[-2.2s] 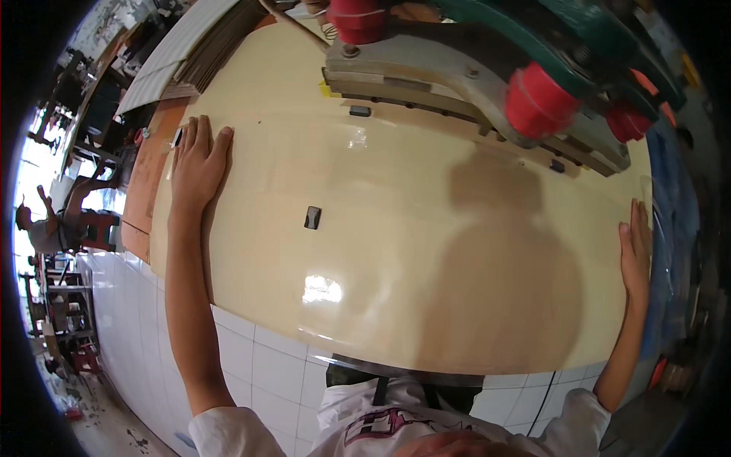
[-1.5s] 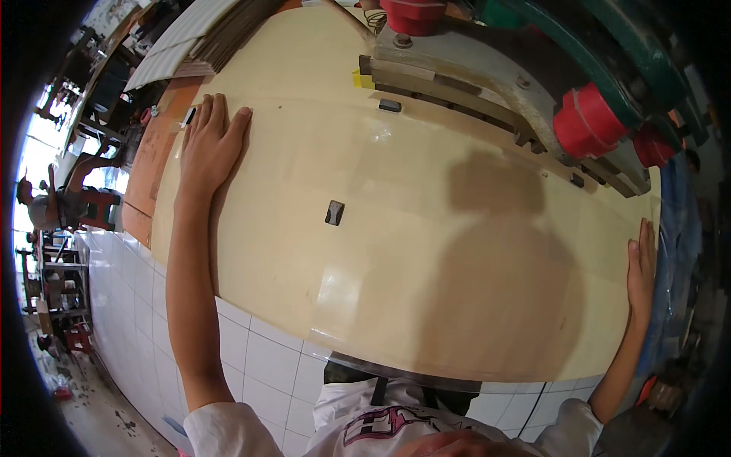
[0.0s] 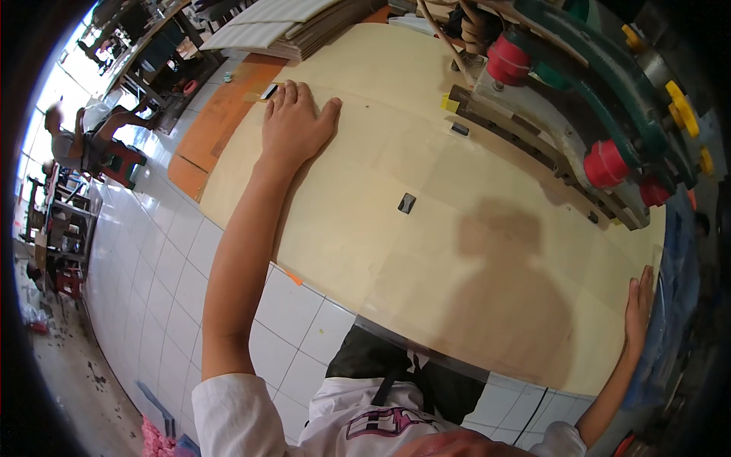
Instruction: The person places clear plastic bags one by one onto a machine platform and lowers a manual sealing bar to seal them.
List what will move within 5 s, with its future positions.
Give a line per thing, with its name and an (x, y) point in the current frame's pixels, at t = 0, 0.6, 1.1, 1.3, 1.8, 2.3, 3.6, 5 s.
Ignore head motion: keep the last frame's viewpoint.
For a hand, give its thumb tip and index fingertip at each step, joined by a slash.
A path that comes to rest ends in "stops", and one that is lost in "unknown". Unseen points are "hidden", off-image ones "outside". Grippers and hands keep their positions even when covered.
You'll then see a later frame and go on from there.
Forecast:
clear plastic bag: (463, 249) (455, 249) (489, 273) (492, 271) (494, 267) (482, 263) (466, 253) (467, 250)
left hand: (334, 103)/(298, 83) (329, 103)/(295, 87) (303, 101)/(283, 85) (295, 102)/(279, 80) (296, 107)/(285, 85) (316, 101)/(293, 83) (326, 102)/(296, 82) (329, 103)/(299, 83)

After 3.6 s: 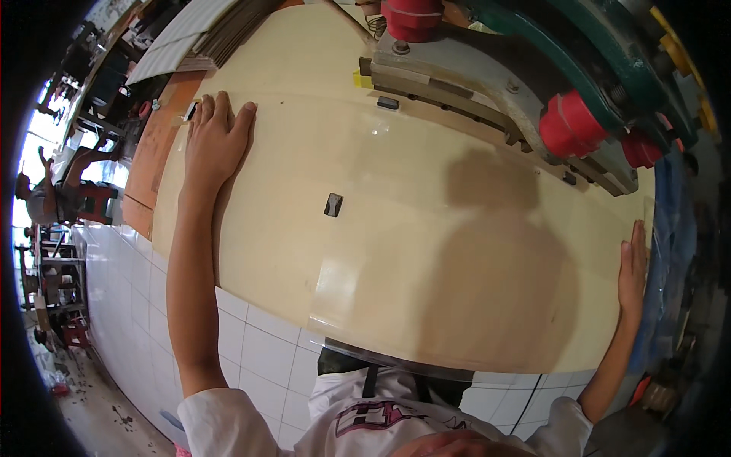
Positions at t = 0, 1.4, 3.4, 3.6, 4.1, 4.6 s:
clear plastic bag: (425, 240) (426, 234) (454, 237) (451, 237) (457, 235) (478, 263)
left hand: (248, 106)/(218, 92) (252, 105)/(222, 91) (250, 100)/(225, 86) (250, 101)/(225, 85) (243, 94)/(223, 80) (176, 173)/(195, 198)
right hand: (626, 242)/(638, 222) (626, 238)/(637, 219) (621, 234)/(635, 215) (619, 233)/(634, 215) (630, 234)/(636, 218) (636, 303)/(625, 319)

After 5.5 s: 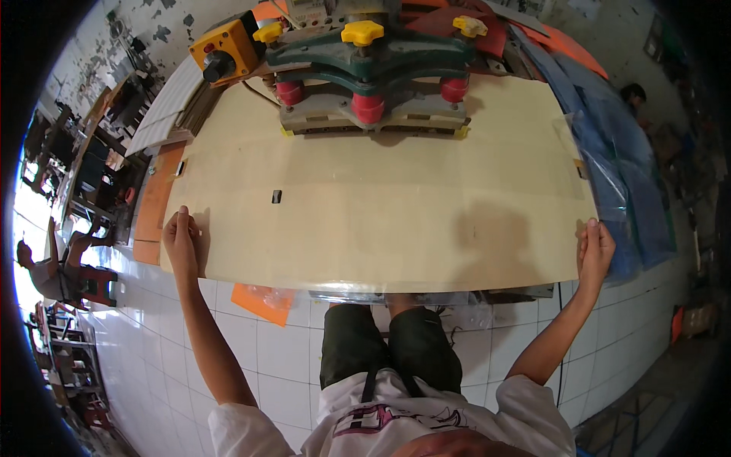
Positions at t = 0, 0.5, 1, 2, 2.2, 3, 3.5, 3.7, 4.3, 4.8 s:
left hand: (181, 206)/(190, 231) (181, 205)/(190, 232) (182, 205)/(190, 231) (248, 297)/(246, 293) (303, 333)/(302, 329) (337, 367)/(336, 360) (306, 342)/(314, 332) (258, 301)/(271, 288) (272, 180)/(276, 163) (260, 145)/(257, 142)
right hand: (595, 217)/(587, 238) (596, 217)/(587, 237) (596, 218)/(588, 237) (560, 299)/(554, 298) (484, 332)/(481, 332) (454, 351)/(453, 352) (476, 358)/(472, 345) (516, 338)/(507, 319) (480, 193)/(483, 165) (466, 185)/(476, 158)

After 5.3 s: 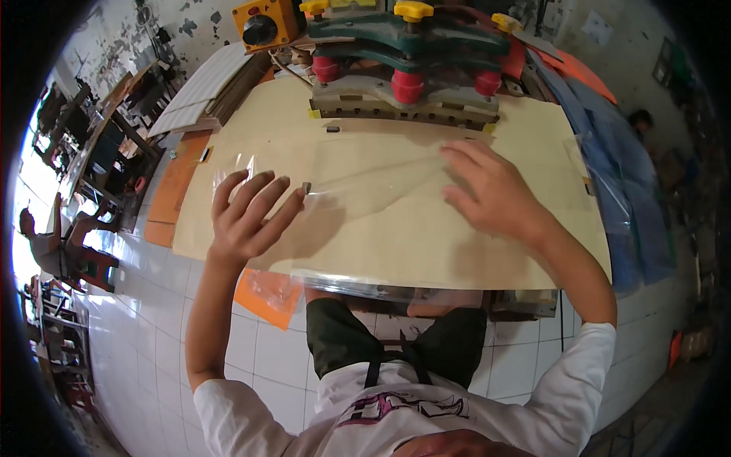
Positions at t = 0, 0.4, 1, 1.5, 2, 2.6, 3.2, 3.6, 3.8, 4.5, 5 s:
clear plastic bag: (377, 223) (367, 228) (392, 204) (392, 194) (382, 187) (363, 166) (385, 154) (383, 153) (384, 153) (404, 154) (406, 144)
left hand: (294, 194)/(299, 190) (292, 210)/(300, 212) (406, 148)/(414, 120) (376, 141)/(368, 135) (345, 116)/(334, 114) (242, 86)/(238, 92) (233, 86)/(229, 91) (225, 84)/(223, 90) (227, 84)/(224, 90) (274, 88)/(269, 92) (254, 85)/(246, 90)
right hand: (454, 188)/(451, 152) (379, 157)/(379, 147) (427, 119)/(426, 120) (436, 121)/(440, 125) (436, 120)/(444, 124) (463, 126)/(462, 131) (509, 132)/(513, 124) (513, 132)/(513, 123) (513, 130)/(515, 123) (550, 114)/(546, 109) (538, 106)/(532, 106)

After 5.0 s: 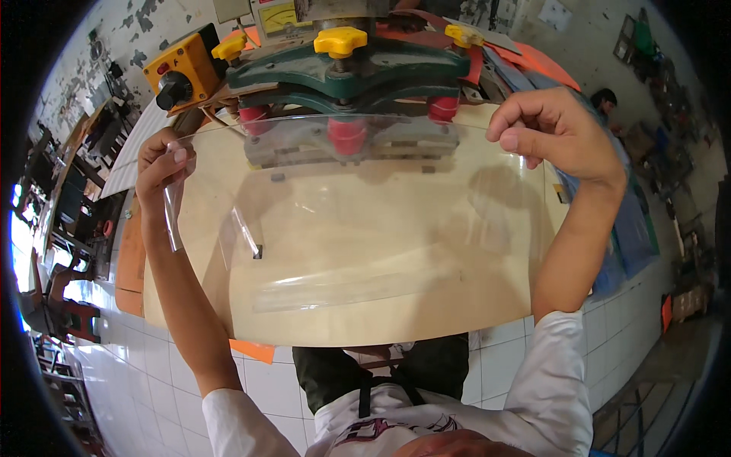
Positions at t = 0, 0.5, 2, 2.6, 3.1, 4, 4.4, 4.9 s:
clear plastic bag: (348, 208) (356, 220) (397, 240) (413, 248) (408, 285) (380, 311) (363, 329) (361, 250)
left hand: (178, 153)/(172, 159) (216, 163)/(209, 167) outside (475, 415)/(499, 398) (290, 243)/(292, 240) (206, 291)/(213, 278) (158, 278)/(157, 277) (221, 184)/(215, 178)
right hand: (504, 142)/(496, 139) (516, 130)/(514, 132) (483, 146)/(493, 149) (516, 148)/(518, 152) (584, 162)/(574, 162) (557, 214)/(556, 211) (605, 216)/(609, 221) (500, 165)/(504, 154)

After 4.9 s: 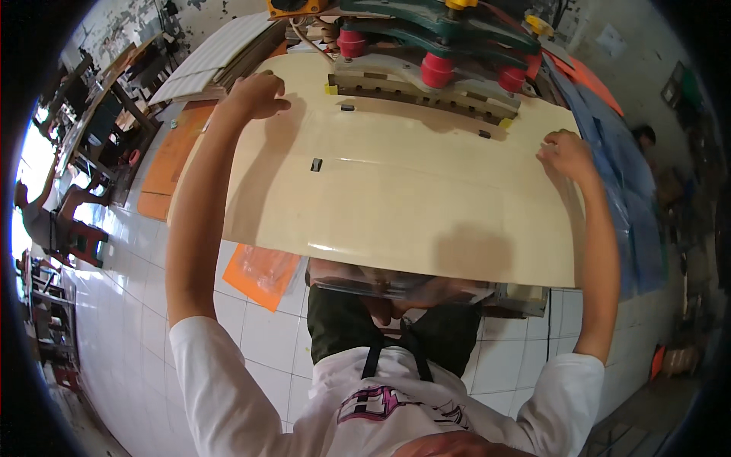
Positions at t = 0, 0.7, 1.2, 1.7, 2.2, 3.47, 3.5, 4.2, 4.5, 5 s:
clear plastic bag: (405, 194) (407, 201) (407, 202) (398, 196) (388, 202) (385, 204) (385, 205) (388, 202) (399, 198) (399, 199)
left hand: (281, 105)/(276, 100) (390, 185)/(397, 143) (387, 184)/(395, 138) (315, 105)/(307, 101) (325, 113)/(310, 92) (320, 112)/(309, 89) (320, 112)/(309, 89) (319, 112)/(308, 91) (311, 111)/(299, 98) (309, 113)/(299, 97)
right hand: (542, 150)/(547, 142) (439, 193)/(440, 153) (441, 194)/(443, 153) (507, 146)/(511, 136) (510, 156)/(517, 140) (508, 154)/(516, 138) (507, 154)/(515, 138) (510, 155)/(516, 139) (507, 157)/(513, 140) (503, 156)/(510, 138)

